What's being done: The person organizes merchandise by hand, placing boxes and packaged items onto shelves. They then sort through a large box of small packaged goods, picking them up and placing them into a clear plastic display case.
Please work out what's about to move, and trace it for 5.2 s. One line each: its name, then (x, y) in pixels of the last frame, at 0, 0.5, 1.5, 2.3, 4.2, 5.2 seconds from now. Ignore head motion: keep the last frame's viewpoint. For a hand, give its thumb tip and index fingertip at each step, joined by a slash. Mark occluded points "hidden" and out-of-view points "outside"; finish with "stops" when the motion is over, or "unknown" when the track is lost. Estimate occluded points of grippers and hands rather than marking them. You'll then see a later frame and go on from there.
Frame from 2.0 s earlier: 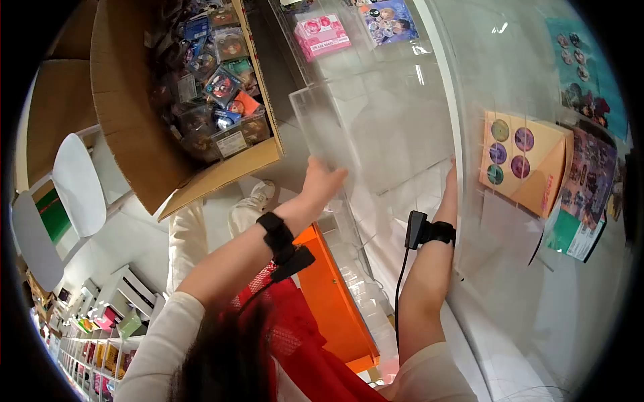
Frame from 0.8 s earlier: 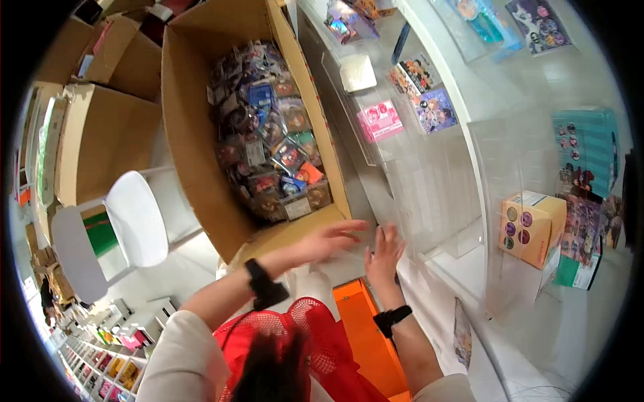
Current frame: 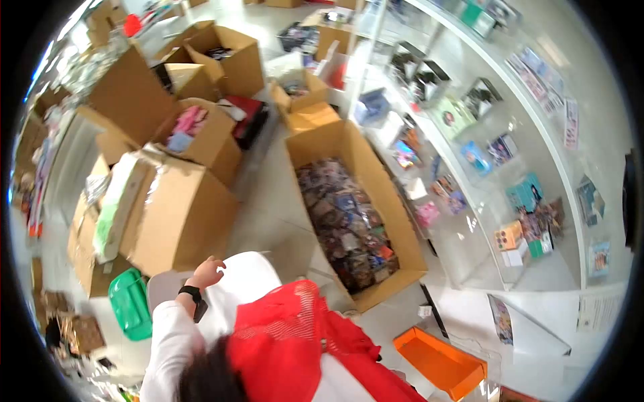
left hand: (220, 274)/(223, 270) (216, 361)/(221, 362) (198, 242)/(202, 243) (260, 202)/(260, 203) unknown
right hand: (383, 381)/(386, 377) (380, 371)/(384, 367) (338, 366)/(337, 364) (270, 365)/(272, 364) unknown

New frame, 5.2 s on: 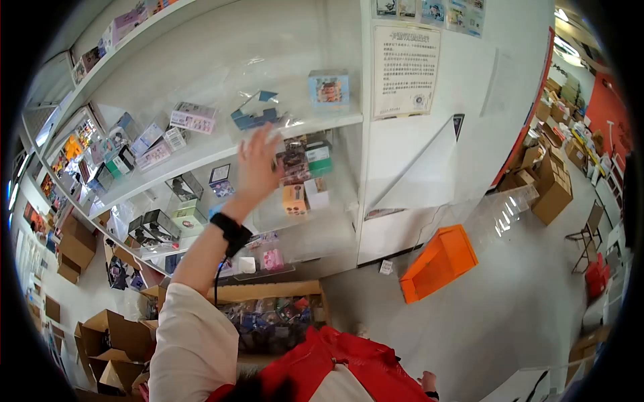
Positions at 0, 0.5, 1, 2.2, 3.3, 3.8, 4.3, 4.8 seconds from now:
left hand: (280, 164)/(279, 137) (262, 131)/(257, 111) (257, 226)/(256, 200) outside outside (163, 400)/(166, 399) (138, 377)/(141, 378) (115, 351)/(117, 351)
right hand: (426, 373)/(424, 372) (450, 336)/(447, 339) (440, 319)/(438, 321) (342, 358)/(342, 354) (211, 351)/(215, 350) (222, 349)/(228, 349) (193, 345)/(201, 346) (171, 361)/(176, 363)

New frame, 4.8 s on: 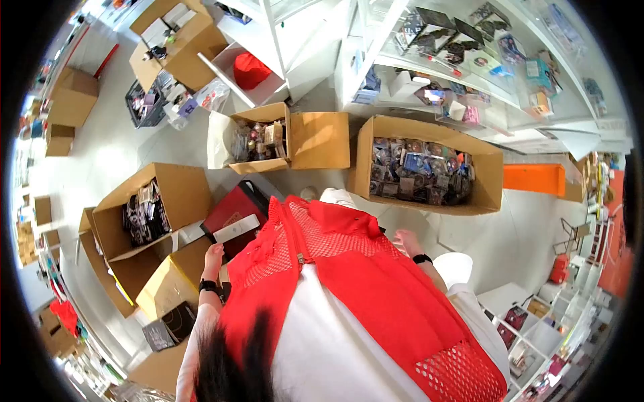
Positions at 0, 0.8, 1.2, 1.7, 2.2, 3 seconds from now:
left hand: (222, 248)/(223, 245) (221, 243)/(223, 242) (221, 285)/(223, 282) (249, 270)/(251, 266) (259, 217)/(259, 214) (235, 160)/(237, 157)
right hand: (398, 231)/(395, 231) (392, 238)/(390, 238) (391, 204)/(389, 206) (423, 242)/(421, 243) (432, 250)/(429, 249) (399, 237)/(396, 236)

